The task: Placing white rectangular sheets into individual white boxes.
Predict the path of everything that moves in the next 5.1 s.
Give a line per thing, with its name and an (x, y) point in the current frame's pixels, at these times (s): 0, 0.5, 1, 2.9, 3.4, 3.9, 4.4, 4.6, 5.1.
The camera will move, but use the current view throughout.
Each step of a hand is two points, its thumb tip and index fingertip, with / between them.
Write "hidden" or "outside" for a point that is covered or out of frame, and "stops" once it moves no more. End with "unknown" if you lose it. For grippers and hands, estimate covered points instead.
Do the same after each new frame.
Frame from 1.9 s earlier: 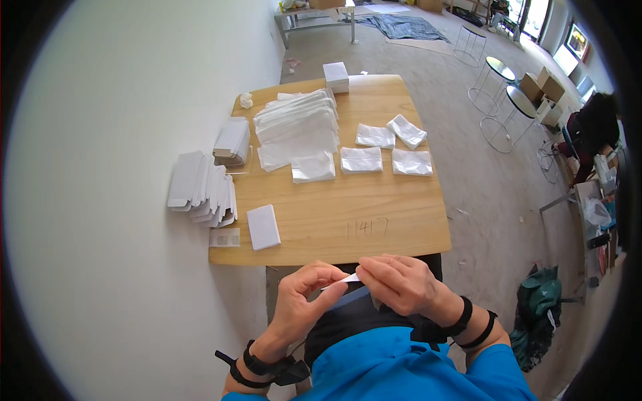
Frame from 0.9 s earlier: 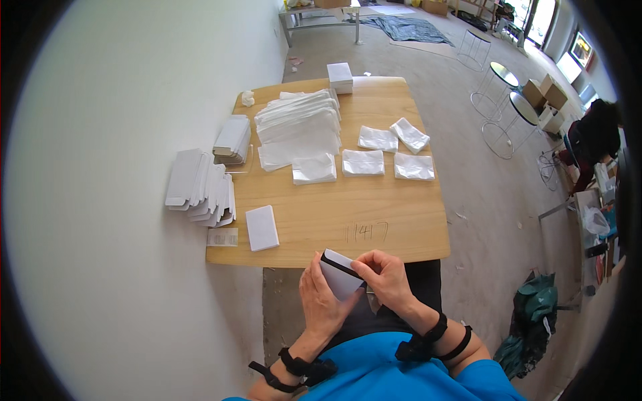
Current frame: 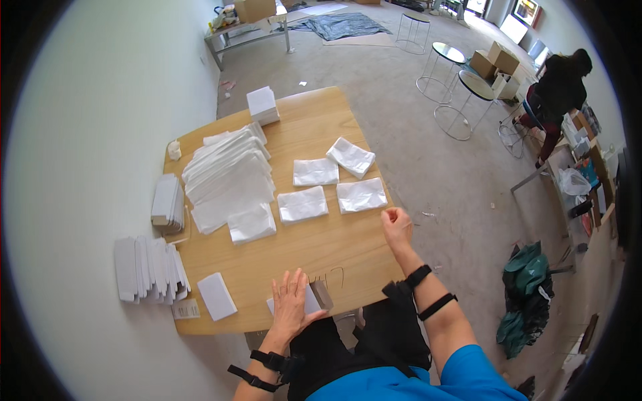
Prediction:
white cardboard box: (299, 301) (285, 305) (285, 305) (285, 305) (304, 299) (321, 313) (324, 312) (322, 312) (318, 307)
stack of white sheets: (361, 195) (357, 195) (363, 195) (348, 338) (371, 317) (367, 309) (373, 313) (369, 318) (364, 308)
left hand: (318, 308)/(305, 274) (343, 206)/(326, 204) (351, 202)/(334, 199) (333, 336)/(335, 328) (296, 316)/(285, 281) (312, 329)/(311, 292) (308, 328)/(315, 291) (306, 327)/(315, 291) (317, 321)/(325, 295)
right hand: (381, 213)/(385, 214) (372, 197)/(381, 195) (373, 197)/(380, 197) (363, 327)/(355, 323) (383, 312)/(376, 309) (379, 309)/(372, 303) (382, 314)/(378, 305) (380, 317)/(375, 308) (377, 309)/(371, 305)

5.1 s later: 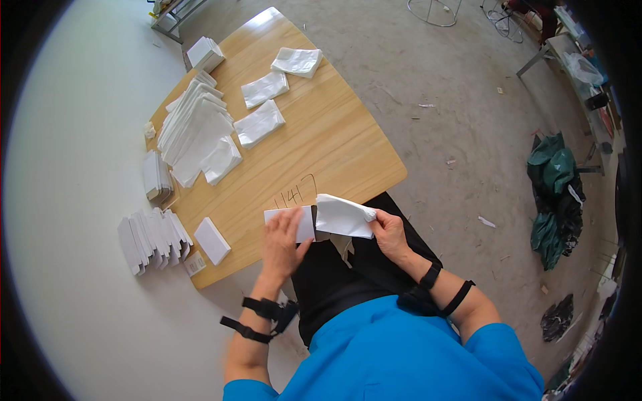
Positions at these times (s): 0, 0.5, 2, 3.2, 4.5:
stack of white sheets: (345, 217) (352, 214) (340, 230) (334, 227) (325, 227)
left hand: (307, 242)/(302, 211) (314, 247)/(295, 209) (317, 237)/(313, 217) (323, 243)/(312, 219) (291, 248)/(284, 209)
right hand: (370, 217)/(363, 212) (374, 215)/(367, 214) (356, 227)/(351, 226) (349, 225)/(344, 224) (343, 221)/(344, 219)

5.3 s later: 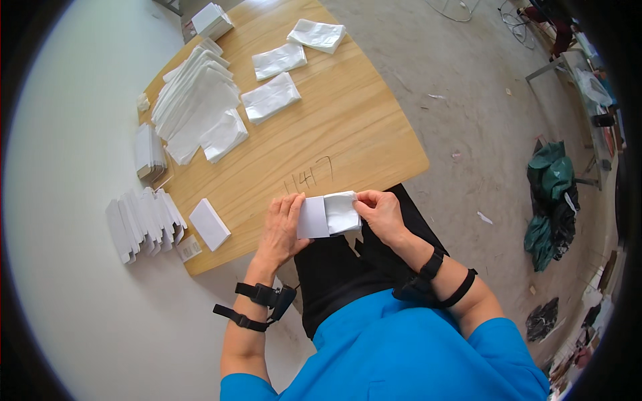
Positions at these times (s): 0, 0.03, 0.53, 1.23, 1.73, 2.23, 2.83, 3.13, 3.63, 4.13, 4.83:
white cardboard box: (310, 218) (311, 218) (318, 222) (324, 227) (327, 225) (325, 226) (324, 227) (325, 227) (314, 212) (311, 203) (308, 203)
stack of white sheets: (340, 213) (340, 213) (342, 216) (343, 219) (343, 217) hidden hidden hidden (318, 205) (310, 201) (309, 199)
left hand: (305, 237)/(303, 197) (306, 238)/(304, 197) (314, 243)/(310, 202) (322, 247)/(312, 208) (325, 246)/(314, 205) (326, 247)/(312, 208) (325, 247)/(311, 209) (328, 244)/(310, 208) (337, 215)/(281, 204) (310, 214)/(283, 199) (306, 210)/(295, 194)
right hand: (354, 202)/(353, 199) (353, 203)/(352, 200) (350, 206)/(348, 202) (346, 210)/(345, 206) (343, 212)/(348, 204) (341, 211)/(342, 205) (338, 216)/(339, 208) (338, 214)/(340, 206) (331, 214)/(348, 167) (332, 198)/(318, 184) (325, 204)/(320, 181)

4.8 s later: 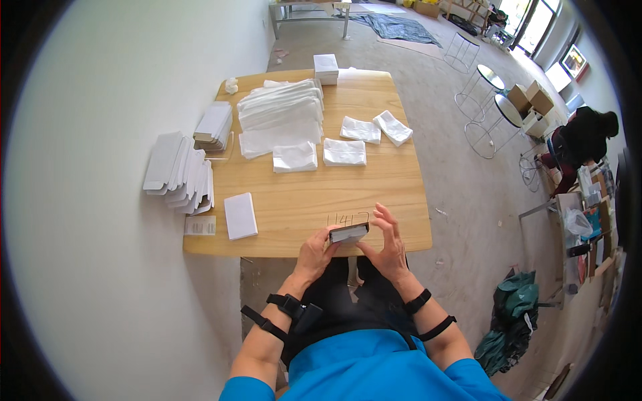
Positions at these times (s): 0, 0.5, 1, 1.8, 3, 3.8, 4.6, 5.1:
white cardboard box: (347, 236) (349, 236) (349, 238) (319, 303) (354, 306) (359, 234) (354, 246) (364, 320)
stack of white sheets: (349, 233) (349, 235) (350, 236) (330, 306) (369, 311) (359, 233) (355, 233) (364, 297)
left hand: (339, 241)/(337, 227) (339, 244)/(338, 229) (341, 247)/(338, 229) (317, 343)/(330, 274) (327, 330)/(363, 269) (346, 249)/(344, 224) (343, 247)/(342, 237) (348, 316)/(342, 294)
right hand: (361, 241)/(369, 220) (362, 244)/(368, 228) (361, 239)/(371, 214) (369, 319)/(385, 291) (385, 336)/(393, 314) (374, 241)/(379, 227) (371, 242)/(373, 228) (383, 309)/(388, 290)

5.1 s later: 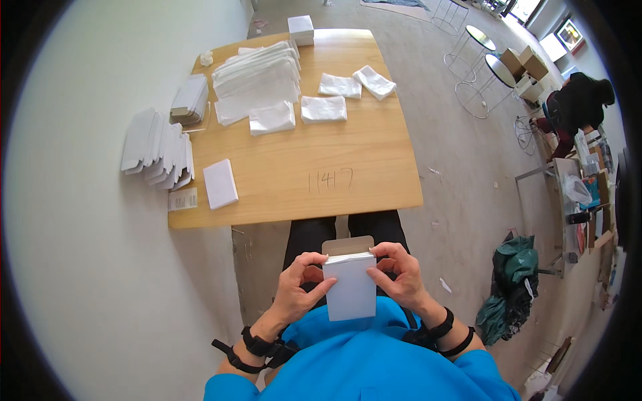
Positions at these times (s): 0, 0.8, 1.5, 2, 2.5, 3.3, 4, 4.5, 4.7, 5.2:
white cardboard box: (350, 285) (357, 315) (358, 311) (356, 312) (357, 310) (358, 311) (356, 315) (355, 313) (353, 315) (307, 254)
stack of white sheets: (349, 259) (350, 297) (357, 291) (354, 292) hidden hidden hidden hidden hidden hidden
left hand: (333, 281)/(325, 257) (343, 320)/(348, 291) (335, 306)/(337, 291) (332, 296)/(335, 286) (334, 289)/(338, 284) (340, 290)/(345, 283) (339, 309)/(343, 301) (340, 305)/(347, 291) (340, 307)/(347, 297) (305, 266)/(298, 249)
right hand: (371, 271)/(375, 251) (367, 295)/(370, 291) (379, 298)/(382, 283) (376, 292)/(379, 280) (373, 290)/(373, 284) (374, 287)/(369, 283) (369, 306)/(367, 296) (369, 301)/(369, 287) (366, 308)/(365, 293) (328, 238)/(337, 208)

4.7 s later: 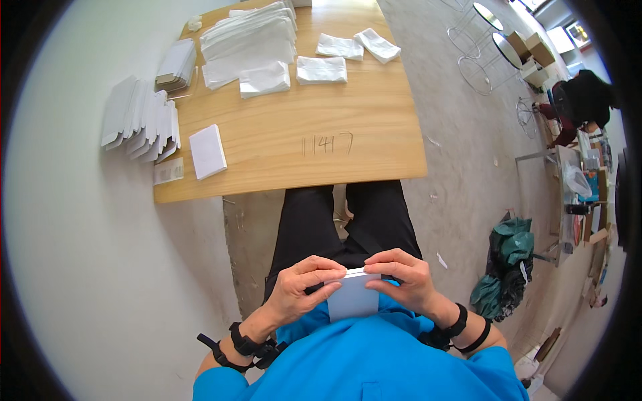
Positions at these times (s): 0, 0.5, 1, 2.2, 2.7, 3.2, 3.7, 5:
white cardboard box: (353, 296) (292, 224) (197, 149) stops
flat white cardboard box: (117, 112) (117, 112) (117, 112) (117, 112) (119, 111) (204, 184) (228, 211) (286, 199)
left hand: (338, 286)/(346, 275) (299, 239)/(292, 220) (224, 158)/(203, 148) (129, 135)/(108, 129) (116, 142)/(115, 132) (191, 151)/(188, 130) (207, 170)/(216, 163) (277, 233)/(274, 188)
right hand: (367, 288)/(367, 271) (325, 208)/(336, 175) (289, 224)/(289, 208) (261, 188)/(258, 181) (279, 218)/(275, 209) (228, 130)/(222, 110) (263, 152)/(247, 129) (317, 218)/(321, 153)

